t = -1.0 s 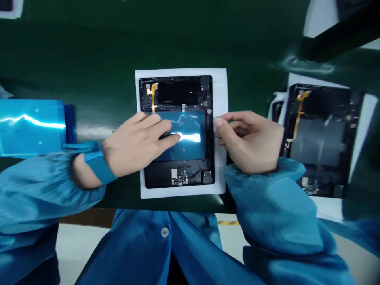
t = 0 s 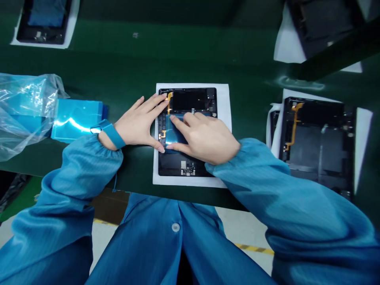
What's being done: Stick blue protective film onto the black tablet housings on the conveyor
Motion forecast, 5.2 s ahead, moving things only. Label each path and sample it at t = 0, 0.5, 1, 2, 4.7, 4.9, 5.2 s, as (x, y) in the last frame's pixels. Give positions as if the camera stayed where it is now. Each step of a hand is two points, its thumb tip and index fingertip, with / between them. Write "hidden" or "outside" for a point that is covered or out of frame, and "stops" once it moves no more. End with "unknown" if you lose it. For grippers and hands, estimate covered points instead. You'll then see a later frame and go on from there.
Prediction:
black tablet housing on white sheet: (188, 132) (189, 133) (188, 133) (172, 125) hidden (112, 15) (112, 15)
black tablet housing on white sheet: (325, 24) (325, 24) (325, 24) (325, 24) (93, 10) (177, 104) (191, 122)
blue protective film: (177, 132) (186, 134) (187, 135) (169, 125) hidden (112, 15) (112, 15)
left hand: (167, 151)/(171, 101) (169, 150)/(171, 101) (167, 150)/(171, 99) (173, 56)/(167, 62) unknown
right hand: (169, 149)/(173, 120) (174, 159)/(182, 129) (195, 142)/(205, 117) (213, 135)/(213, 140) (214, 75)/(206, 94) (220, 128)/(212, 130) (216, 151)/(214, 145)

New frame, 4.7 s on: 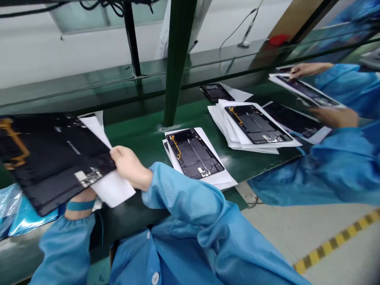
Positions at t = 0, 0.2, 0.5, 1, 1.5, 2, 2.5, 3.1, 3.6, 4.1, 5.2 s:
black tablet housing on white sheet: (52, 158) (114, 165) (131, 170) (132, 167) (131, 166) (137, 166) stops
blue protective film: hidden hidden (42, 204) (43, 203) (40, 200) (47, 209) (26, 222) (18, 220) (37, 233) (47, 231) (24, 194)
blue protective film: hidden hidden hidden hidden hidden hidden (80, 198) (83, 193) (84, 190) stops
right hand: (110, 153)/(109, 160) (139, 168)/(137, 170) (149, 181)/(149, 177) (152, 174)/(151, 168) (148, 171)/(148, 164) (48, 226)/(61, 211) (89, 189)/(91, 189) (83, 198)/(85, 184) (50, 235)/(51, 219) (62, 229)/(55, 219) (78, 279)/outside

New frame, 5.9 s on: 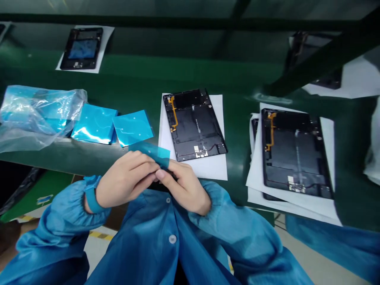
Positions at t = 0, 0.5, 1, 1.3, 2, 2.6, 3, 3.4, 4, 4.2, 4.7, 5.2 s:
black tablet housing on white sheet: (194, 124) (194, 124) (191, 128) (188, 131) (187, 130) (186, 130) (186, 132) (185, 133) (186, 129) stops
blue protective film: (150, 155) (177, 121) (195, 109) (184, 118) (181, 124) (182, 124) (182, 124) (181, 123) (181, 111) (196, 116) (193, 122) (181, 124)
left hand: (152, 172)/(159, 169) (159, 130)/(156, 127) (170, 149)/(161, 152) (164, 151)/(158, 152) (161, 149)/(164, 145) (161, 149)/(164, 146) (161, 148)/(164, 146) (161, 148)/(164, 145) (166, 138)/(169, 135) (178, 133)/(189, 131) (172, 128)/(183, 120) (171, 155)/(170, 118)
right hand: (158, 169)/(157, 175) (189, 139)/(191, 139) (209, 117)/(217, 120) (203, 128)/(210, 132) (201, 134)/(207, 135) (201, 135)/(206, 135) (201, 135)/(206, 136) (200, 135)/(205, 136) (208, 122)/(212, 121) (216, 119)/(216, 122) (204, 126)/(199, 125) (172, 144)/(173, 123)

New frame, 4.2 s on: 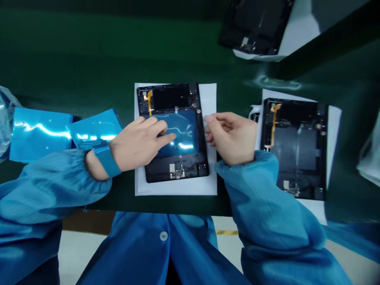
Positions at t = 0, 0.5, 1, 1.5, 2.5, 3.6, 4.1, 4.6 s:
black tablet housing on white sheet: (173, 132) (173, 132) (172, 134) (171, 135) (174, 144) hidden hidden hidden
black tablet housing on white sheet: (256, 24) (256, 24) (256, 24) (256, 24) (256, 24) (183, 29) (175, 30) (156, 15)
blue protective film: (176, 134) (173, 145) (156, 145) (166, 143) (173, 145) hidden hidden hidden
blue protective film: (95, 129) (95, 129) (95, 129) (95, 129) hidden (98, 141) (108, 139) (97, 140)
left hand: (159, 140)/(173, 135) (151, 134)/(165, 121) (153, 167)/(147, 119) (152, 166)/(147, 119) (158, 93)/(155, 92) (102, 118)/(99, 112) (108, 156)/(107, 144) (109, 140)/(104, 132)
right hand: (205, 118)/(205, 120) (190, 131)/(185, 126) (153, 154)/(153, 124) (166, 170)/(164, 140) (193, 125)/(199, 118) (196, 2)/outside (195, 31)/(202, 28) outside/(181, 3)

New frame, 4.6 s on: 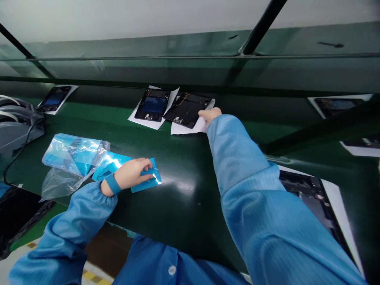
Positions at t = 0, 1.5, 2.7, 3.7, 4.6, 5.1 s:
black tablet housing on white sheet: (188, 109) (191, 187) (199, 192) stops
blue protective film: (146, 175) (146, 173) (145, 176) (145, 181) (130, 166) (165, 209)
left hand: (153, 176)/(150, 170) (160, 187)/(156, 179) (152, 190)/(151, 184) (156, 199)/(153, 194) (116, 185)/(114, 182) (170, 240)/(169, 221)
right hand: (200, 106)/(203, 107) (220, 200)/(220, 197) (172, 212)/(168, 205) (148, 204)/(148, 197) (110, 257)/(114, 250) (177, 230)/(168, 227)

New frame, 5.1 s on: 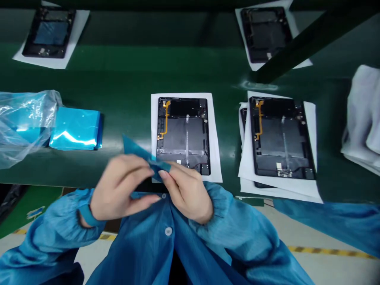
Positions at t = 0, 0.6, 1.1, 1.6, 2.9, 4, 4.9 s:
black tablet housing on white sheet: (183, 135) (183, 135) (175, 129) (176, 127) (175, 128) (175, 129) (181, 135)
blue protective film: (145, 157) (187, 136) (183, 133) (184, 135) (182, 136) (180, 134) (188, 136)
left hand: (155, 186)/(151, 166) (152, 143)/(152, 132) (151, 162)/(149, 155) (154, 159)/(150, 155) (153, 160)/(150, 154) (153, 160)/(151, 154) (181, 137)/(197, 135)
right hand: (161, 173)/(151, 174) (198, 134)/(205, 135) (191, 128)/(198, 129) (191, 132)/(196, 130) (188, 130)/(196, 131) (189, 130)/(194, 130) (210, 125)/(209, 130)

